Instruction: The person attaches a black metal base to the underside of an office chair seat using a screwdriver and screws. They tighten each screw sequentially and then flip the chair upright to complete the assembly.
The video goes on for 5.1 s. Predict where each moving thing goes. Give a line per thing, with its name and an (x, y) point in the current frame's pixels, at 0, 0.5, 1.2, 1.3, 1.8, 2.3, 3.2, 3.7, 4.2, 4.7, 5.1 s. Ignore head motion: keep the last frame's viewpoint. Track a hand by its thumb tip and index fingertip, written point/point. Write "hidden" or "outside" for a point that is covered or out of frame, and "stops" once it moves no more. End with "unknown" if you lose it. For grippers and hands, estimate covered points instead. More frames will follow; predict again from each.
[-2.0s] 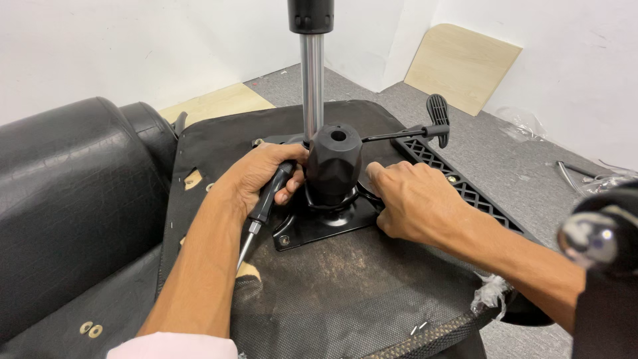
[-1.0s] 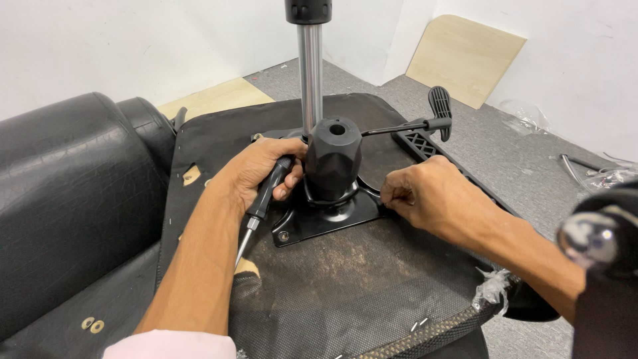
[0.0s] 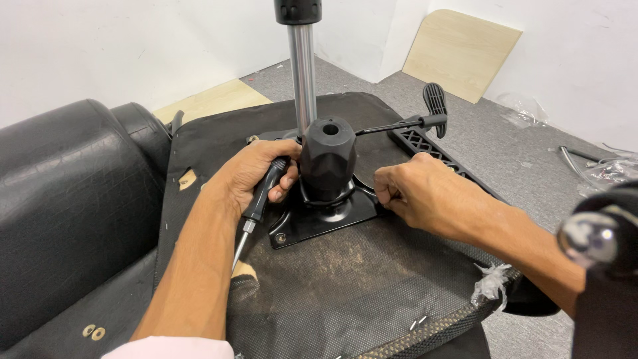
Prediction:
right hand: (389, 206)/(388, 202) (382, 203)/(384, 199) (385, 209)/(380, 194) (384, 212)/(380, 201) (384, 208)/(388, 202) (382, 199)/(389, 192) (380, 198)/(410, 210) (381, 199)/(409, 208) (379, 199)/(406, 204) (374, 201)/(398, 200) (376, 148)/(412, 177)

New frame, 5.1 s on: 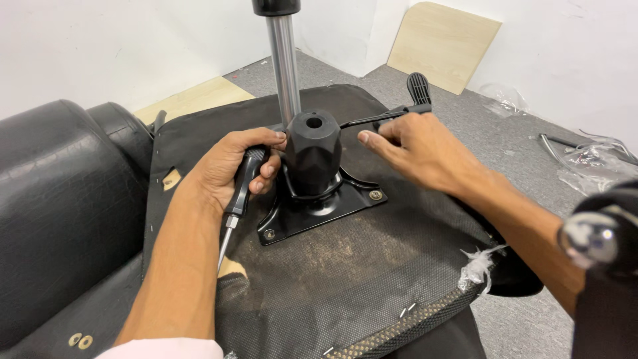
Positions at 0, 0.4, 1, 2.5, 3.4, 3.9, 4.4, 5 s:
black-handled screwdriver: (237, 203) (232, 175) (233, 171) (239, 192) (243, 192) (250, 192) (227, 166) (224, 165)
left hand: (280, 133)/(282, 144) (203, 95)/(215, 117) (172, 99)/(197, 110) (184, 182)/(144, 188) (180, 183)/(159, 184) (223, 225)/(228, 216) (254, 241)/(233, 229) (242, 238)/(231, 226)
right hand: (360, 137)/(398, 165) (268, 119)/(301, 144) (215, 164)/(232, 149) (218, 202)/(229, 181) (212, 200)/(228, 186) (214, 185)/(229, 167) (202, 164)/(214, 143) (199, 163)/(210, 133)

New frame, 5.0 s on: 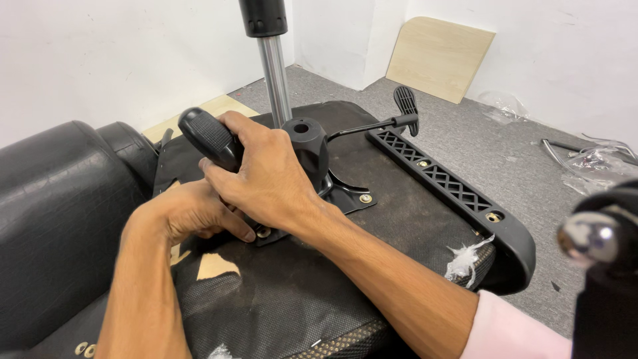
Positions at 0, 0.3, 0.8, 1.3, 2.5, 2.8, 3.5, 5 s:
black-handled screwdriver: (229, 166) (222, 167) (224, 167) (225, 165) (291, 207) (337, 206) (341, 193) (341, 193)
left hand: (247, 237)/(236, 225) (253, 243)/(240, 237) (253, 246)/(253, 229) (255, 241)/(249, 228) (232, 172)/(229, 201) (233, 169)/(228, 204) (225, 184)/(232, 176) (256, 235)/(258, 227)
right hand: (207, 164)/(216, 138) (201, 171)/(207, 144) (199, 169)/(205, 143) (201, 168)/(207, 141) (251, 244)/(227, 204) (324, 237)/(291, 208) (239, 210)/(230, 200) (267, 217)/(256, 208)

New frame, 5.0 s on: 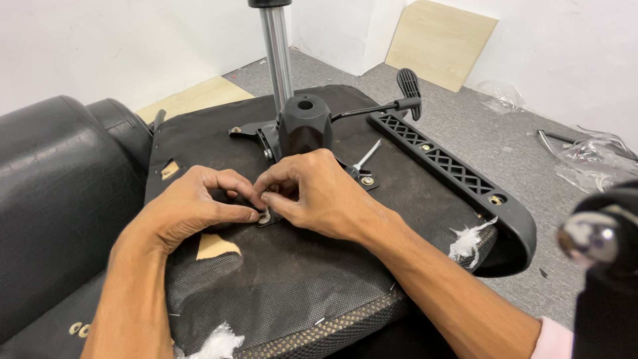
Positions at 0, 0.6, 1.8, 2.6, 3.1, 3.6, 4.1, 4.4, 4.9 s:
left hand: (257, 218)/(259, 210) (250, 220)/(257, 210) (249, 222)/(254, 210) (242, 204)/(250, 199) (238, 200)/(249, 200) (242, 202)/(249, 200) (227, 181)/(229, 184) (219, 182)/(218, 184) (230, 162)/(223, 165)
right hand: (269, 199)/(258, 190) (270, 206)/(262, 199) (266, 210)/(264, 206) (233, 218)/(262, 208) (249, 219)/(273, 197) (254, 217)/(260, 209) (247, 221)/(288, 214) (260, 217)/(274, 203) (255, 217)/(293, 215)

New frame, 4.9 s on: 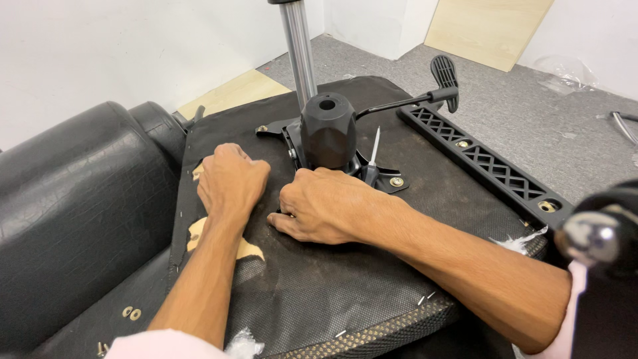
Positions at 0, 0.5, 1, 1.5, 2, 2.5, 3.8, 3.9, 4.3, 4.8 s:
left hand: (251, 164)/(244, 166) (253, 150)/(250, 152) (254, 149)/(253, 154) (257, 149)/(255, 153) stops
right hand: (272, 224)/(312, 220) (273, 224)/(298, 212) (259, 222)/(291, 218) (268, 224)/(310, 223) (265, 227)/(309, 216) (275, 223)/(305, 221) (263, 225)/(313, 219) (277, 221)/(304, 214) (271, 222)/(299, 218) (274, 224)/(313, 224)

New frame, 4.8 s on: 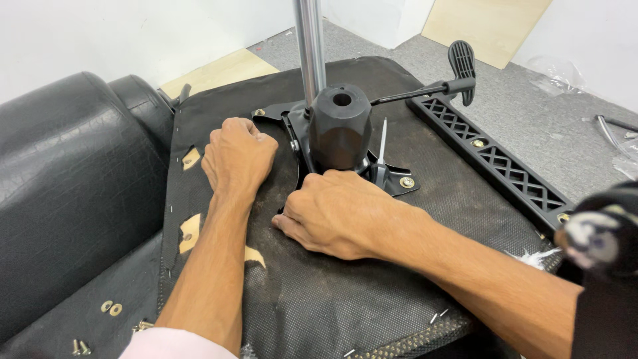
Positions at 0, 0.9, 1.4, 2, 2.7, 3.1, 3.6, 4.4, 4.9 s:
right hand: (277, 226)/(318, 226) (267, 223)/(312, 223) (281, 224)/(304, 217) (264, 222)/(320, 224) (282, 226)/(305, 220) (275, 232)/(311, 221) (276, 228)/(306, 223) (283, 227)/(310, 220) (281, 227)/(311, 223)

